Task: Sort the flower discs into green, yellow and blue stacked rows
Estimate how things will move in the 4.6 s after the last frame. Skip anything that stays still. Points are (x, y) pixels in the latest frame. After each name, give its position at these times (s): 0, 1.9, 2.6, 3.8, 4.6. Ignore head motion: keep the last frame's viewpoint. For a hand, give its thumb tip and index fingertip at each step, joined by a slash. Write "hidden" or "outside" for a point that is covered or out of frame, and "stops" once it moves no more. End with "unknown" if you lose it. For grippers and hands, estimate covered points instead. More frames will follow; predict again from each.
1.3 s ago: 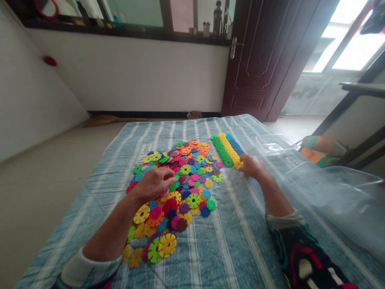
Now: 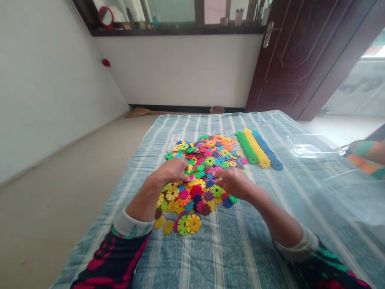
blue flower disc: (215, 178) (272, 157) hidden hidden (278, 166)
yellow flower disc: (188, 169) hidden (260, 162) (265, 160) (268, 166)
right hand: (218, 182)/(217, 182) (270, 158)/(267, 156) (265, 164)/(263, 157) (263, 164)/(262, 156) (275, 152)/(274, 150)

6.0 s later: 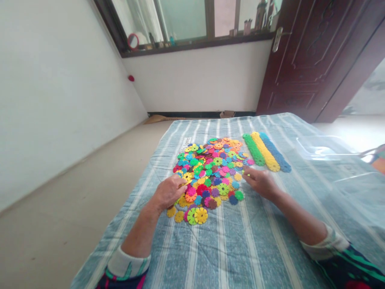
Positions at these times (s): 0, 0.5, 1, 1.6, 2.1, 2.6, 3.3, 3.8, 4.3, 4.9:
yellow flower disc: (185, 183) (224, 184) (273, 161) (273, 165) (271, 163) (272, 164) stops
left hand: (186, 186)/(186, 190) (215, 186)/(217, 189) (214, 186)/(213, 187) (210, 186)/(209, 186) (209, 186)/(209, 189) (206, 186)/(207, 188) (171, 174)/(171, 172) (172, 175)/(174, 173) (175, 175)/(176, 173) (177, 176)/(179, 174)
right hand: (245, 176)/(244, 180) (222, 186)/(219, 183) (271, 159)/(271, 167) (274, 162)/(272, 158) (272, 167)/(270, 162) (259, 169)/(257, 166) (231, 167)/(230, 169) (200, 162)/(202, 157) (203, 162)/(205, 165) (199, 166)/(203, 171)

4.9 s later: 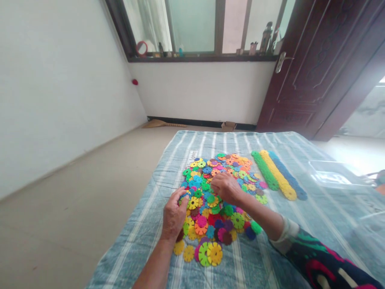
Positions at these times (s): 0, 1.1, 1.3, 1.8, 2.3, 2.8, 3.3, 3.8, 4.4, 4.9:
blue flower disc: hidden (227, 174) (243, 176) (309, 184) (302, 190) (302, 189) (301, 190) (304, 194) stops
right hand: (211, 185)/(214, 191) (227, 172)/(225, 177) (241, 175)/(238, 179) (308, 184)/(302, 188) (303, 188)/(299, 181) (301, 193)/(298, 187) (302, 194)/(298, 188) (262, 192)/(259, 191) (224, 194)/(226, 199) (214, 189)/(216, 190)

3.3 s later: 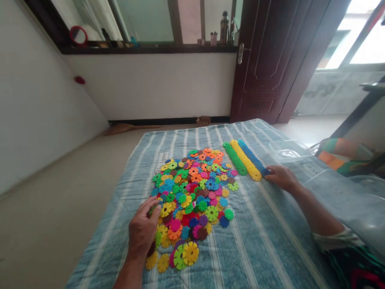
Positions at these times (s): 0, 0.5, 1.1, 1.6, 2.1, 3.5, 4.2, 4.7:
blue flower disc: hidden hidden hidden hidden (196, 176) (267, 173) stops
right hand: (267, 176)/(264, 171) (233, 183)/(230, 183) (197, 195)/(200, 199) (188, 192)/(191, 192) (197, 178)/(199, 181) (270, 169)/(265, 173) (267, 177)/(268, 174) (266, 178)/(269, 174)

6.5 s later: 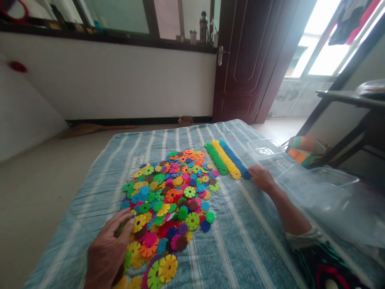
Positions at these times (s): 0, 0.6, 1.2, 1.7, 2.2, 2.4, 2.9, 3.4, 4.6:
blue flower disc: hidden hidden hidden hidden (179, 193) (182, 190) (218, 171) (250, 174) (248, 177)
right hand: (250, 170)/(247, 174) (246, 179)/(250, 180) (247, 178)/(250, 178) (187, 189)/(188, 195) (180, 198)/(178, 195) (183, 194)/(183, 196) (219, 171)/(218, 173) (253, 172)/(249, 174) (247, 179)/(252, 182)

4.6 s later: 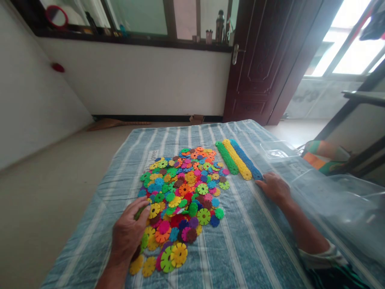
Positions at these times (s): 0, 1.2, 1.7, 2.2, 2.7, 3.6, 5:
blue flower disc: hidden hidden (182, 167) (198, 162) (259, 173) (259, 179) (260, 182)
right hand: (257, 180)/(262, 183) (186, 172)/(187, 173) (186, 171)/(185, 172) (201, 166)/(199, 170) (263, 171)/(259, 174) (258, 182)/(263, 183) (181, 171)/(180, 174)

